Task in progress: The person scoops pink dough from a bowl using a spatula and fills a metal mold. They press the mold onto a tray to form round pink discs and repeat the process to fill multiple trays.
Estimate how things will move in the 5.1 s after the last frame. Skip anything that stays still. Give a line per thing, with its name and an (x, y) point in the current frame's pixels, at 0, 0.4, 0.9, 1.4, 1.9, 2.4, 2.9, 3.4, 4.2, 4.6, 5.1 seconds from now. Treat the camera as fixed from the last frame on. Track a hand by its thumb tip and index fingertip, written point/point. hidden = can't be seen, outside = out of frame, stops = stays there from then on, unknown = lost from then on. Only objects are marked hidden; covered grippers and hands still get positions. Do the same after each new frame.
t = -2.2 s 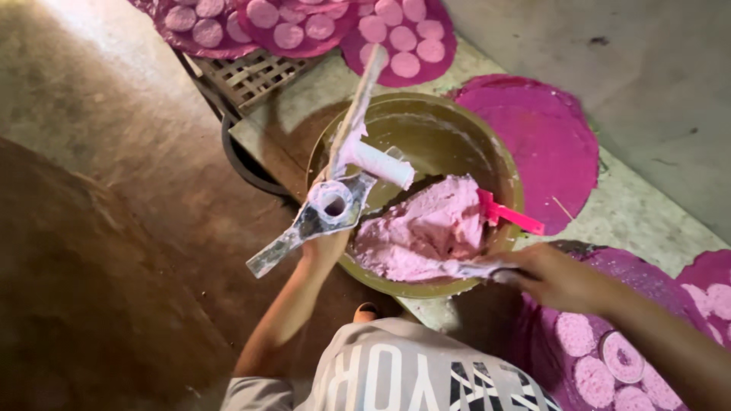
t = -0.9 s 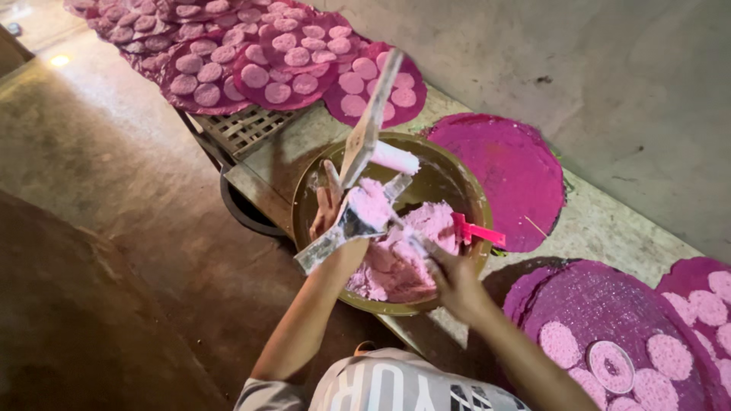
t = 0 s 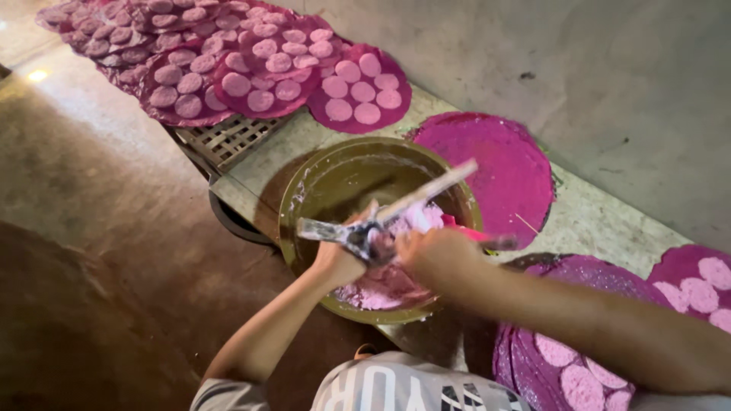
metal press mold with brass barrel: (368, 240) (367, 245) (346, 228) (338, 221) (339, 219) (342, 216) (336, 207) (322, 203) (319, 192) (342, 222) (344, 233)
metal press plunger with handles: (400, 208) (406, 207) (369, 169) (359, 158) (354, 159) (364, 155) (359, 149) (338, 138) (334, 135) (377, 180) (376, 189)
long metal spatula: (440, 243) (457, 248) (362, 209) (368, 207) (365, 202) (369, 203) (384, 214) (403, 220) (391, 238) (423, 223) (414, 236)
left hand: (372, 243)/(374, 204) (370, 252)/(379, 223) (366, 227)/(361, 212) (357, 222)/(352, 212) (356, 224)/(355, 212) (360, 223)/(359, 209) (356, 220)/(348, 196) (340, 207)/(326, 186) (343, 208)/(338, 190) (350, 225)/(349, 187) (350, 241)/(342, 204)
right hand: (423, 252)/(422, 239) (447, 261)/(445, 252) (413, 263)/(378, 211) (397, 248)/(389, 245) (395, 237)/(394, 228) (396, 234)/(385, 233) (408, 240)/(411, 268) (425, 254)/(418, 230) (417, 261)/(408, 235) (423, 235)/(412, 223) (417, 241)/(386, 217)

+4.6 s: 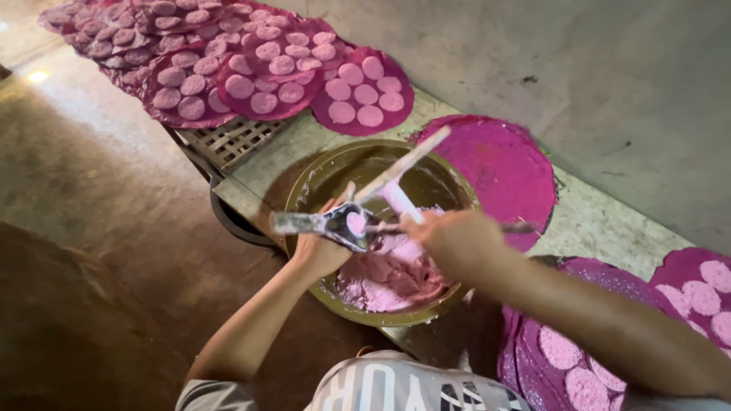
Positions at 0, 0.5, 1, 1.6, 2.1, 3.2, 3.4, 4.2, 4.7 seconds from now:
metal press mold with brass barrel: (348, 225) (351, 236) (346, 248) (498, 353) (609, 377) (613, 344) (667, 399) outside outside
metal press plunger with handles: (386, 184) (384, 193) (385, 185) (578, 398) (669, 406) (658, 364) outside outside outside
long metal spatula: (428, 228) (420, 241) (428, 282) (403, 267) stops
round purple mesh tray: (594, 339) (594, 339) (594, 339) (594, 339) (594, 339) (594, 339) (594, 339) (598, 369) (595, 367)
left hand: (357, 228)/(357, 190) (357, 244)/(350, 207) (366, 276)/(370, 250) (514, 401)/(522, 372) outside/(647, 391) (617, 256)/(642, 267) (616, 323)/(619, 321) (558, 281)/(546, 267) (499, 372)/(499, 350)
right hand: (431, 241)/(420, 228) (428, 248)/(397, 222) (432, 285)/(426, 244) outside/(597, 364) outside (673, 409)/outside outside outside outside

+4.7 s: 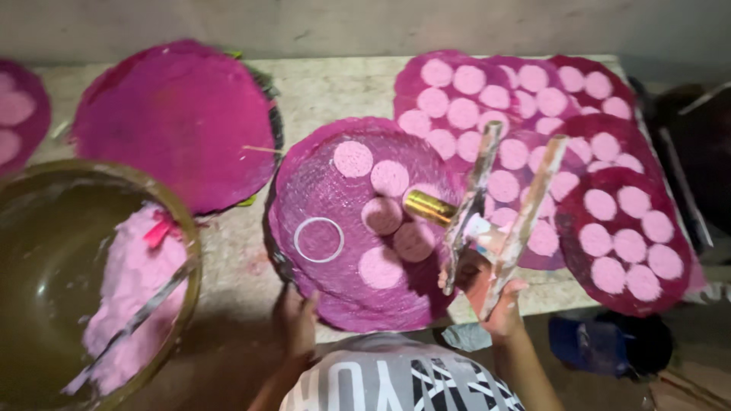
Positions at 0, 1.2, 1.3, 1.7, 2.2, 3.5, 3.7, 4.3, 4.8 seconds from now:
metal press mold with brass barrel: (466, 219) (493, 225) (496, 222) (490, 230) (482, 231) (333, 240) (332, 231) (333, 232) (320, 228)
metal press plunger with handles: (514, 236) (542, 253) (544, 255) (538, 262) (528, 263) (358, 224) (353, 217) (355, 215) (348, 221)
white plastic ring: (319, 240) (319, 240) (319, 240) (319, 240) (331, 244) stops
round purple mesh tray: (368, 223) (366, 232) (372, 240) stops
left hand: (315, 294)/(308, 273) (322, 293)/(321, 269) (327, 297)/(326, 274) (310, 271)/(284, 258) (327, 239)/(321, 235) (263, 187)/(276, 191) (255, 173)/(270, 179) (260, 173)/(275, 177) (246, 169)/(275, 164)
right hand: (526, 285)/(455, 252) (536, 299)/(476, 257) (538, 300)/(479, 257) (531, 309)/(481, 256) (524, 309)/(469, 259) (382, 235)/(404, 257) (374, 229)/(389, 228) (375, 226)/(391, 242) (374, 235)/(381, 222)

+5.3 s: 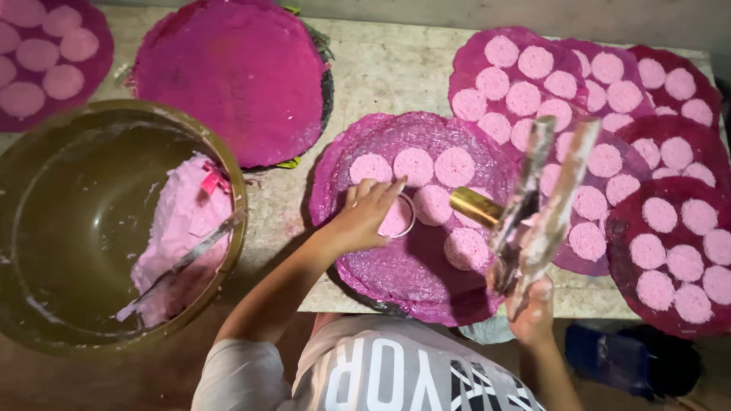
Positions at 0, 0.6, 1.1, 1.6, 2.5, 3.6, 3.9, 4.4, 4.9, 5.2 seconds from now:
metal press mold with brass barrel: (514, 219) (543, 241) (446, 237) (427, 234) (445, 217) outside outside outside outside outside
metal press plunger with handles: (548, 228) (580, 249) (472, 222) (445, 217) (475, 200) (165, 332) outside outside outside outside
long metal spatula: (185, 261) (185, 261) (185, 261) (185, 261) (185, 261) (185, 261) (185, 261) (152, 236) (175, 257) (191, 275)
white plastic ring: (393, 215) (415, 248) (414, 226) stops
left hand: (387, 244)/(403, 176) (413, 278)/(418, 215) (401, 153)/(408, 159) (374, 165)/(380, 183) (401, 163)/(415, 163) (123, 362)/(143, 322) (24, 337)/(26, 306) outside outside outside
right hand: (548, 287)/(506, 256) (584, 313)/(533, 280) (503, 235)/(496, 271) (471, 227)/(489, 258) (506, 214)/(514, 223) (203, 283)/(195, 262) (71, 236)/(30, 209) (156, 241)/(154, 235) (174, 273)/(163, 269) (197, 275)/(174, 278)

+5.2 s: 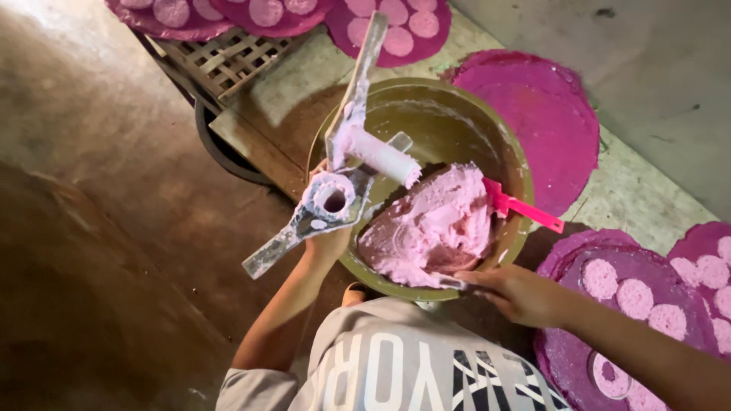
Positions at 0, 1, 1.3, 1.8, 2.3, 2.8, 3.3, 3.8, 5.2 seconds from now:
metal press mold with brass barrel: (332, 202) (386, 224) (404, 232) (380, 171) (390, 174) (401, 200) (406, 207) (377, 206) (382, 169)
metal press plunger with handles: (352, 137) (437, 183) (454, 191) (402, 104) (401, 96) (430, 109) (453, 138) (427, 163) (410, 92)
long metal spatula: (455, 282) (496, 242) (491, 253) (420, 247) (425, 246) (483, 218) (484, 218) (488, 231) (428, 227)
left hand: (359, 193)/(350, 185) (416, 223)/(415, 208) (418, 236)/(418, 198) (391, 155)/(383, 136) (397, 165)/(376, 125) (410, 179)/(409, 127) (423, 190)/(406, 150) (400, 207)/(396, 207) (390, 167)/(378, 115)
right hand: (484, 295)/(458, 279) (567, 277)/(542, 250) (501, 273)/(491, 257) (465, 283)/(450, 254) (465, 282)/(447, 246) (513, 250)/(495, 223) (538, 245)/(528, 251) (546, 261)/(528, 233) (468, 259)/(450, 224)

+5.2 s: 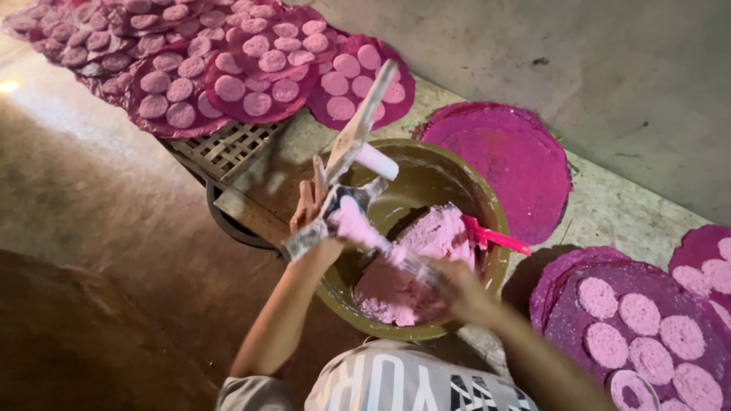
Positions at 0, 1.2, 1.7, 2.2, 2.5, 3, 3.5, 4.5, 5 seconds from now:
metal press mold with brass barrel: (343, 211) outside outside outside (692, 400) (707, 403) outside outside (629, 402)
metal press plunger with handles: (354, 146) outside outside outside outside outside outside outside outside
white plastic ring: (633, 393) (633, 393) (633, 393) (633, 393) (633, 393) (633, 393) (652, 405) (612, 393) (629, 380)
left hand: (351, 209)/(330, 168) outside outside (692, 317)/(721, 322) (653, 284)/(678, 300) (688, 292)/outside (640, 407)/(671, 372) outside/(610, 351) (639, 338)/(632, 313)
right hand: (432, 280)/(407, 250) outside outside outside outside outside outside outside outside

